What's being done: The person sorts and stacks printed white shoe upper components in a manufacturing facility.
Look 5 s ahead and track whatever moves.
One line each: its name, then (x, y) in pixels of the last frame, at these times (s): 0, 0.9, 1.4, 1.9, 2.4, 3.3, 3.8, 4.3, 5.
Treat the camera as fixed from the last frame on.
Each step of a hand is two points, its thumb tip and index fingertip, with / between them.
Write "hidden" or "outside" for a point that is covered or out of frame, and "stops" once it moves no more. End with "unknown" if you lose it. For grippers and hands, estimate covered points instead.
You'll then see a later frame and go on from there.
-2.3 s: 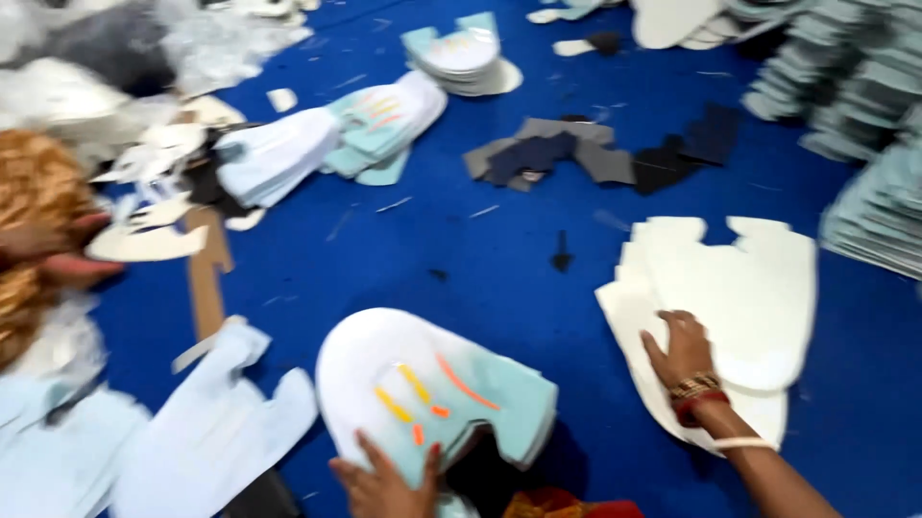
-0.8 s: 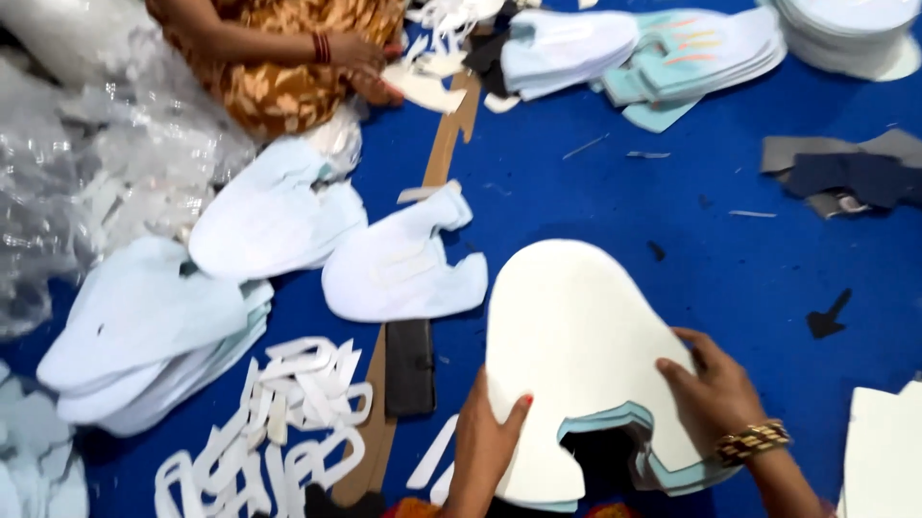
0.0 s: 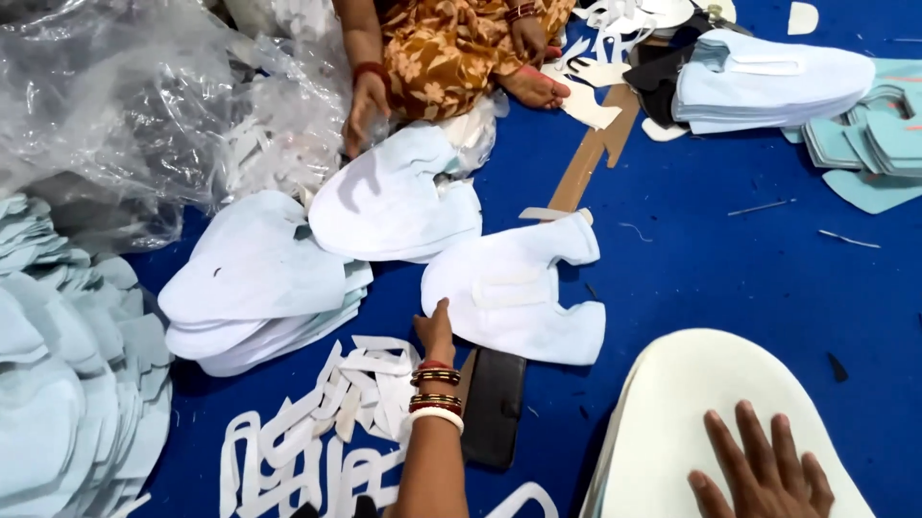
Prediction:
bunch of pale blue shoe uppers: (507, 292) outside outside outside outside outside outside stops
shoe upper with orange and yellow stripes: (507, 289) outside outside outside outside outside (582, 70) (854, 441) outside
left hand: (447, 299)/(431, 309) outside outside outside outside unknown
right hand: (692, 478)/(717, 418) (643, 463)/(661, 413) outside outside outside (417, 490)/(414, 483) (596, 26)/(601, 18) outside outside

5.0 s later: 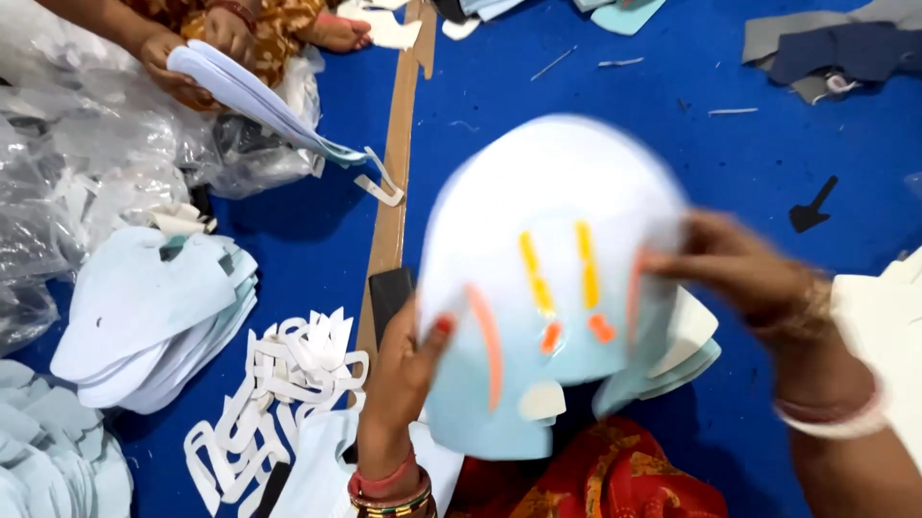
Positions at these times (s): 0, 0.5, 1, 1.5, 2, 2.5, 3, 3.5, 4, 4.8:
shoe upper with orange and yellow stripes: (555, 273) (608, 257) (663, 240) (562, 257) (553, 288) (553, 290) (550, 294) (552, 294) (549, 292) (546, 288)
left hand: (460, 319)/(465, 290) (547, 373)/(463, 299) (542, 374)/(464, 291) (482, 341)/(476, 316) (507, 342)/(487, 315) (510, 340)/(490, 317) (510, 339)/(488, 321) stops

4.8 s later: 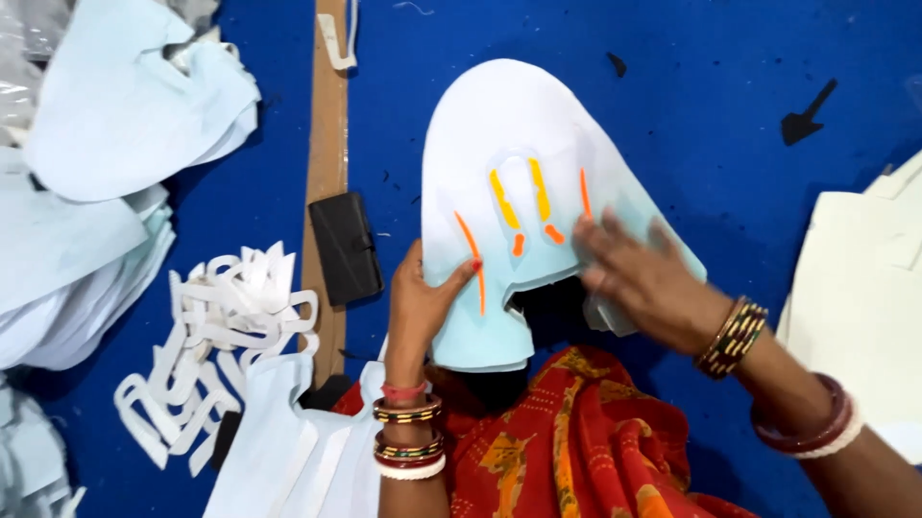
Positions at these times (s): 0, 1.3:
left hand: (478, 264)/(452, 245) (480, 335)/(459, 332)
right hand: (581, 282)/(579, 213) (497, 259)/(494, 190)

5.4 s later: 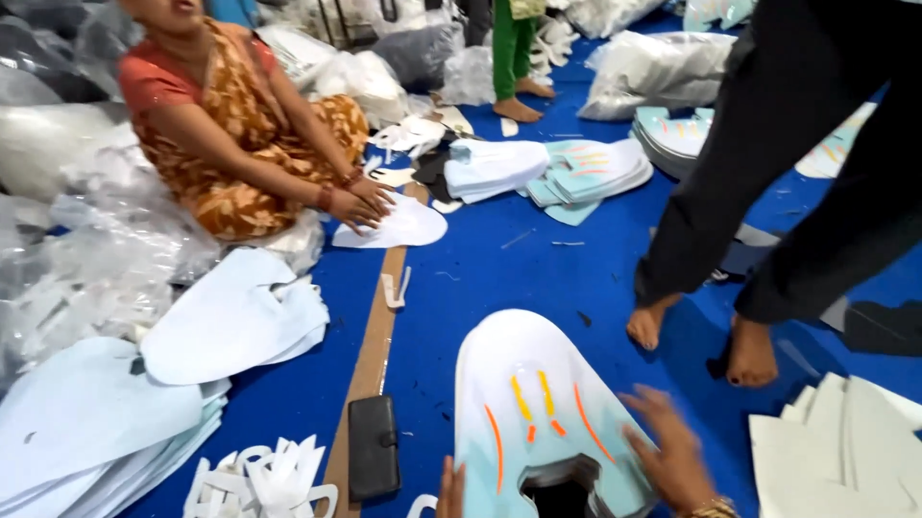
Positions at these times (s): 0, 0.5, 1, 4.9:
thick stack of printed shoe uppers: (536, 432) (536, 432) (552, 399) (535, 291)
shoe upper with orange and yellow stripes: (533, 400) (533, 400) (539, 362) (556, 259)

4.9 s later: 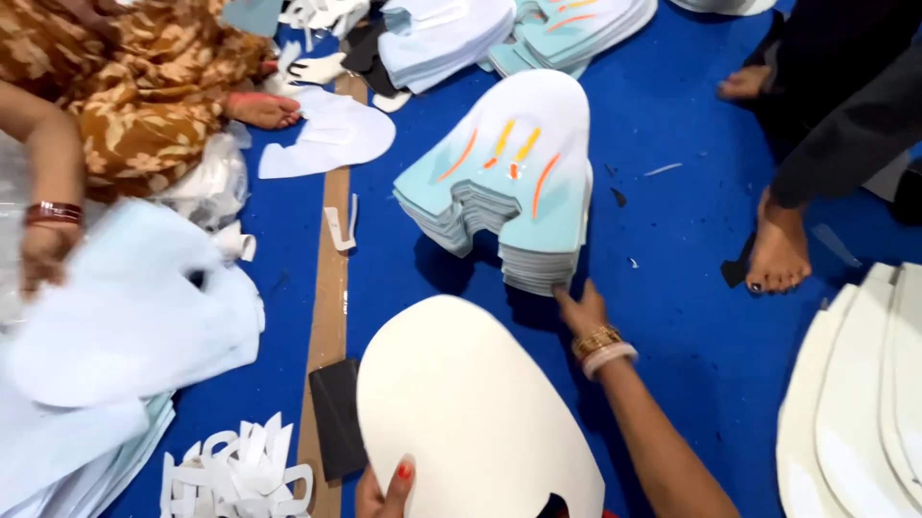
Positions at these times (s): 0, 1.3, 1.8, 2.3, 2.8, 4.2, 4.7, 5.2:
thick stack of printed shoe uppers: (507, 187) (484, 247) stops
shoe upper with orange and yellow stripes: (511, 148) hidden hidden hidden hidden hidden (495, 199) (495, 199)
cream lining sheet: hidden (514, 402) (477, 442) stops
shoe upper with orange and yellow stripes: hidden outside outside outside outside hidden (353, 288) (428, 491)
right hand: (556, 294)/(566, 288) (543, 437)/(546, 416) outside outside outside unknown

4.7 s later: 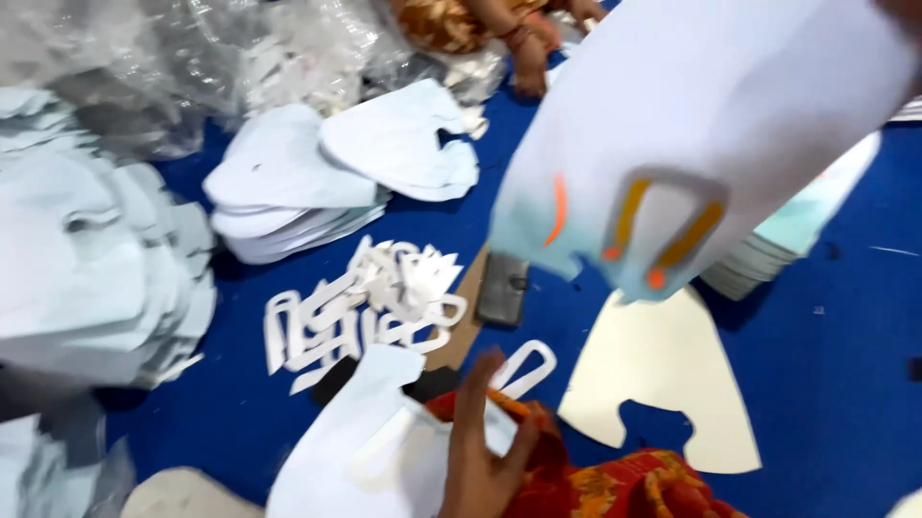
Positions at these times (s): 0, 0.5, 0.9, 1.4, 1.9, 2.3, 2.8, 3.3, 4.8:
cream lining sheet: (660, 367) (660, 367) (661, 366) (630, 347) (694, 331) (694, 331) hidden hidden hidden
shoe upper with orange and yellow stripes: (684, 165) (674, 332) (633, 343) (496, 328) (593, 350) (620, 345) stops
left hand: (528, 446)/(491, 387) (598, 373)/(589, 336) (547, 367)/(569, 341) (462, 340)/(452, 321) (548, 318)/(540, 299) (572, 350)/(557, 313) (571, 345)/(563, 314) (570, 348)/(562, 316) (613, 410)/(649, 386)
right hand: (839, 48)/(822, 47) (839, 259)/(823, 224) (676, 365)/(704, 325) (599, 377)/(644, 335) (683, 386)/(628, 359) (686, 374)/(695, 355) (666, 381)/(678, 369) (663, 381)/(676, 369) (663, 417)/(703, 373)

